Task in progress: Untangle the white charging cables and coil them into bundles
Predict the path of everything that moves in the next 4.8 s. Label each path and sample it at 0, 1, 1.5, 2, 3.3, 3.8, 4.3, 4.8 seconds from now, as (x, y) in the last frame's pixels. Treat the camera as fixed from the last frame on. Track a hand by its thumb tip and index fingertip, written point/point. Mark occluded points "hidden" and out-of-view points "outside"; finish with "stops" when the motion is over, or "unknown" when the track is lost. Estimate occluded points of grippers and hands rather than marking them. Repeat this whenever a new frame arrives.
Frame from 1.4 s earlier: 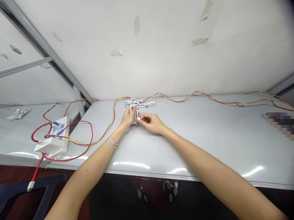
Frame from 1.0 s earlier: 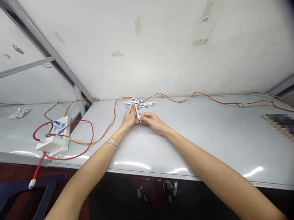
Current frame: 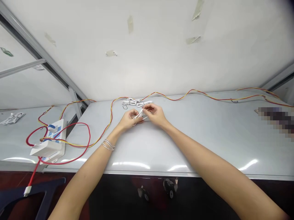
left hand: (145, 118)/(138, 116) (143, 115)/(143, 115) (143, 117)/(144, 117) (144, 117)/(145, 113) (145, 120)/(145, 112) (145, 120)/(145, 113) stops

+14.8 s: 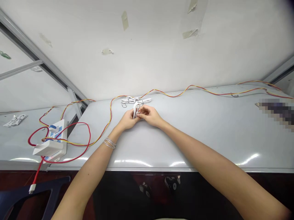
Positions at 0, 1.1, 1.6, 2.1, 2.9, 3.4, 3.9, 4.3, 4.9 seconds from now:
right hand: (137, 115)/(139, 113) (137, 115)/(139, 113) (137, 115)/(139, 113) (137, 115)/(138, 114) (135, 115)/(138, 115) (137, 111)/(140, 113) (137, 111)/(140, 113) (137, 111)/(140, 114) (138, 108)/(141, 113)

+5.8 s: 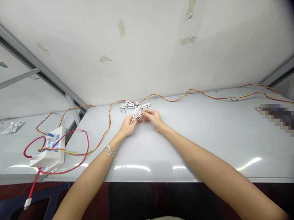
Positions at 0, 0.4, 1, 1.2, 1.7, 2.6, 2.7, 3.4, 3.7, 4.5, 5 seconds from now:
left hand: (141, 118)/(141, 119) (142, 118)/(141, 117) (137, 115)/(141, 116) (138, 116)/(138, 111) (138, 117)/(138, 110) (137, 116)/(139, 111) (137, 116)/(140, 111) (138, 116)/(138, 111) (138, 116)/(139, 112) stops

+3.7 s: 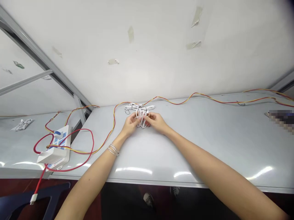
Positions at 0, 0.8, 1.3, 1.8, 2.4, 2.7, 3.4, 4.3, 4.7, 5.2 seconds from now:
left hand: (143, 118)/(144, 114) (144, 119)/(144, 114) (146, 123)/(145, 114) (145, 123)/(145, 114) (144, 119)/(143, 115) (145, 121)/(142, 113) (142, 117)/(141, 114) (143, 119)/(141, 115) (146, 123)/(142, 115) (146, 125)/(141, 117)
right hand: (142, 116)/(148, 121) (142, 117)/(147, 122) (142, 116)/(147, 121) (142, 117)/(146, 121) (142, 118)/(146, 118) (141, 120)/(144, 119) (143, 119)/(143, 119) (143, 117)/(150, 117) (144, 114)/(153, 115) (144, 115)/(151, 115)

